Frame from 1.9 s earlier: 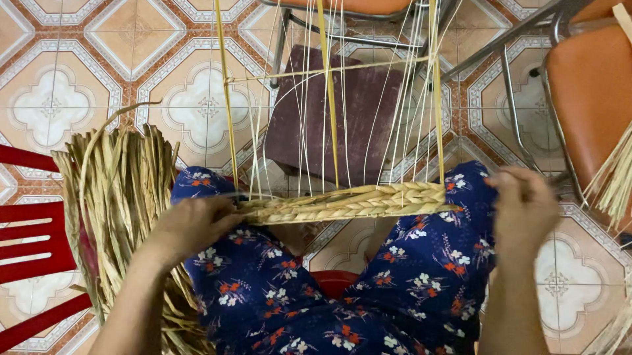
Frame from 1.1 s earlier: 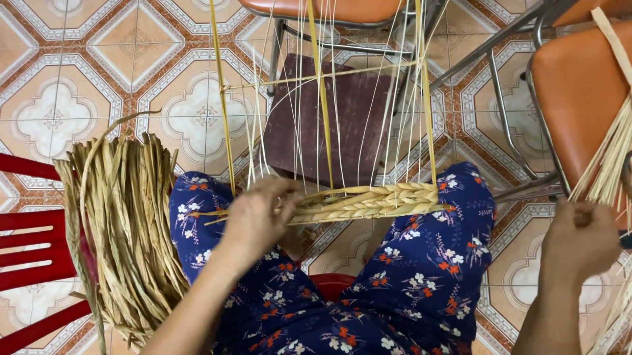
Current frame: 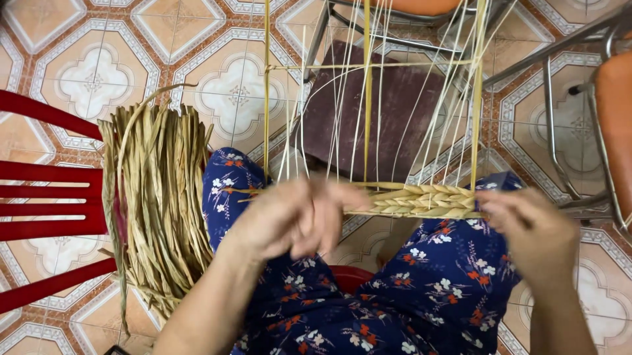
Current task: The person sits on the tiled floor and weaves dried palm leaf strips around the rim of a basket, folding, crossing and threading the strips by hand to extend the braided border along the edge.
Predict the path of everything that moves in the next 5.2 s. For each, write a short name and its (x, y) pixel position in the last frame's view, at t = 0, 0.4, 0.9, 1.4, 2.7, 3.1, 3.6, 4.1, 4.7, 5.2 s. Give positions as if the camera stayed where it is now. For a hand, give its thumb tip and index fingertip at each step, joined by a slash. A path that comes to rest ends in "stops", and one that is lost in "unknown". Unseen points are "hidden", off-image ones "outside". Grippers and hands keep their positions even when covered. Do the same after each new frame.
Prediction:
thin white binding strip: (434, 197) (504, 113) (463, 115) (426, 93) (419, 111) (417, 115) (392, 97) (417, 94) (431, 107) (428, 104)
left hand: (325, 189)/(361, 211) (384, 199)/(369, 191) (422, 217)/(410, 218) (416, 218)/(399, 188) (387, 192)/(381, 193) (391, 192)/(394, 186) (403, 157)/(399, 167) (370, 196)/(364, 171) (361, 203)/(375, 191) (373, 191)/(370, 200)
right hand: (494, 203)/(488, 200) (516, 100)/(504, 99) (427, 113)/(421, 110) (410, 151)/(405, 154) (387, 195)/(387, 187) (400, 184)/(397, 182) (408, 181)/(404, 181) (394, 190)/(389, 182) (412, 170)/(405, 169) (390, 184)/(386, 180)

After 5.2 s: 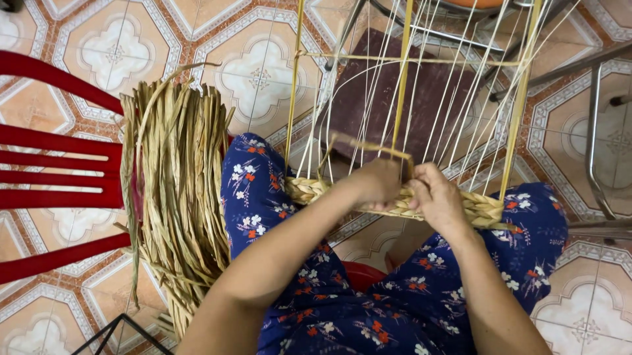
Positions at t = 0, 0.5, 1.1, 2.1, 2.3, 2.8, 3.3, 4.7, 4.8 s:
thin white binding strip: (464, 104) (436, 99) (465, 96) hidden hidden hidden hidden hidden hidden
left hand: (396, 190)/(392, 198) (414, 182)/(416, 170) (345, 197)/(331, 179) (384, 175)/(383, 160) (391, 157)/(386, 142) (344, 171)/(346, 178) (347, 156)/(335, 152) (217, 151)/(219, 147) (197, 141)/(197, 138)
right hand: (414, 183)/(410, 179) (406, 187)/(400, 187) (405, 181)/(404, 178) (405, 175)/(408, 167) (396, 182)/(392, 182) (408, 170)/(398, 161) (380, 182)/(379, 179) stops

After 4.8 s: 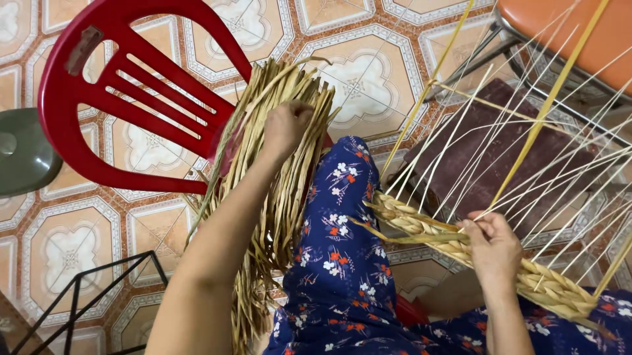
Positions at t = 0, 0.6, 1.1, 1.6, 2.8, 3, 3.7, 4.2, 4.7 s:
basket frame with braided border: (474, 247) (478, 247) (480, 245) (482, 246) (486, 246) stops
long dried palm leaf strip: (276, 163) (273, 140) (491, 87) (323, 194) (321, 189) (329, 186) (325, 205) (317, 220) (342, 137)
left hand: (309, 112)/(309, 110) (265, 48)/(267, 54) (426, 104)/(461, 100) (477, 231)/(471, 222) (436, 227)/(440, 219) (453, 202)/(447, 192) (481, 224)/(489, 220) (448, 232)/(461, 194) (443, 203)/(438, 186)
right hand: (468, 222)/(470, 218) (473, 222)/(475, 218) (480, 220)/(483, 218) (488, 244)/(491, 243) (522, 214)/(510, 213) (464, 221)/(460, 220) (463, 220)/(458, 210) (462, 218)/(461, 212) (443, 215)/(447, 217)

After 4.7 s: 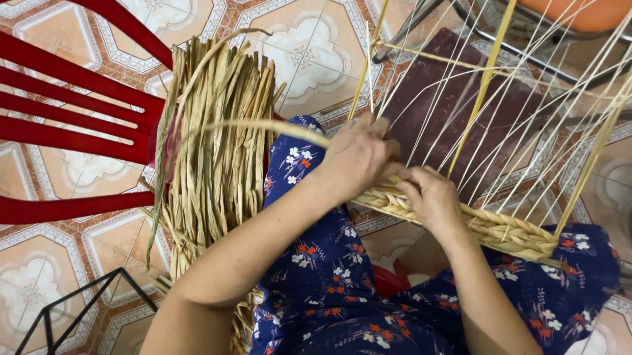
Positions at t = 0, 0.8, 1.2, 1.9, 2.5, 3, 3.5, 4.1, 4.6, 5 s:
long dried palm leaf strip: (281, 126) (279, 145) (279, 153) (277, 138) (273, 162) (270, 175) (271, 154) (318, 96) (386, 126) (318, 193)
left hand: (393, 175)/(386, 159) (424, 164)/(415, 127) (374, 179)/(363, 165) (399, 165)/(382, 152) (420, 159)/(417, 170) (371, 181)/(371, 170) (359, 162)/(351, 149) (386, 155)/(381, 162) (400, 142)/(411, 136) (358, 154)/(348, 144)
right hand: (398, 185)/(403, 187) (403, 184)/(394, 185) (402, 174)/(404, 173) (389, 175)/(387, 173) (399, 172)/(397, 181) (394, 173)/(395, 172) (373, 182)/(374, 174) (394, 170)/(392, 162) (376, 170)/(376, 167) (376, 168)/(379, 168)

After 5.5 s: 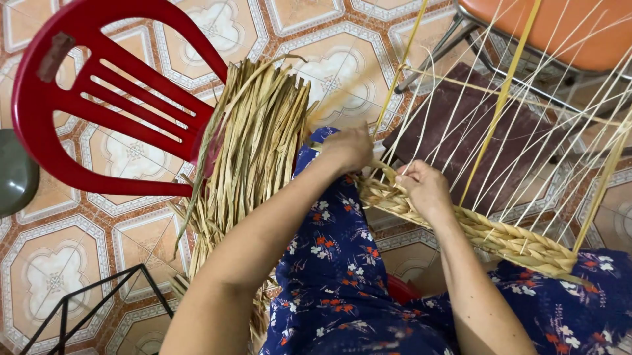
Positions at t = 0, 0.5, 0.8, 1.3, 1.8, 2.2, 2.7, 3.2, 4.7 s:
long dried palm leaf strip: (341, 94) (294, 175) (273, 185) (293, 184) (289, 185) (289, 185) (289, 185) (289, 185) (321, 190)
left hand: (369, 138)/(361, 117) (388, 158)/(374, 135) (369, 161)/(359, 167) (385, 169)/(369, 140) (386, 185)/(381, 161) (391, 162)/(381, 153) (392, 146)/(387, 143) (401, 160)/(384, 160) (297, 126)/(282, 130)
right hand: (398, 178)/(398, 178) (401, 168)/(400, 170) (399, 166)/(402, 166) (401, 170)/(404, 173) (428, 164)/(424, 164) (394, 170)/(391, 171) (404, 176)/(402, 170) (404, 175)/(402, 171) (396, 174)/(396, 171)

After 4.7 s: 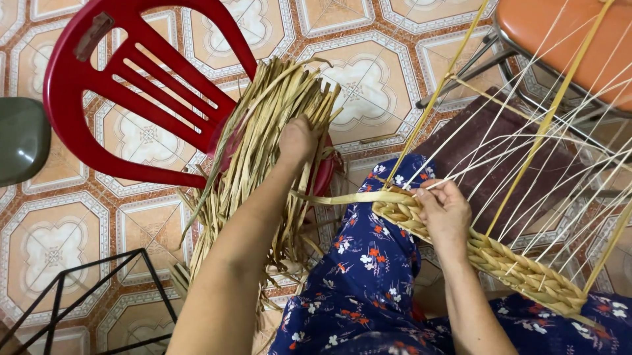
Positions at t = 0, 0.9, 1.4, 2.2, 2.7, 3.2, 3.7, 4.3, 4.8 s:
long dried palm leaf strip: (346, 198) (381, 194) (299, 193) (295, 194) (295, 194) (309, 163) (326, 127) (353, 145) (311, 125)
long dried palm leaf strip: (286, 168) (301, 161) (296, 170) (294, 144) (294, 157) (289, 144) (289, 116) (281, 138) (280, 162)
left hand: (323, 129)/(307, 132) (405, 159)/(418, 146) (427, 199)/(428, 184) (414, 202)/(413, 192) (411, 206)/(410, 195) (399, 209)/(403, 189) (416, 183)/(395, 175) (438, 150)/(424, 164) (416, 176)/(404, 138)
right hand: (422, 191)/(422, 188) (428, 189)/(431, 187) (432, 200)/(434, 200) (421, 215)/(424, 215) (428, 190)/(426, 191) (449, 182)/(445, 183) (410, 188)/(405, 189) (419, 188)/(419, 187) (410, 196)/(403, 191)

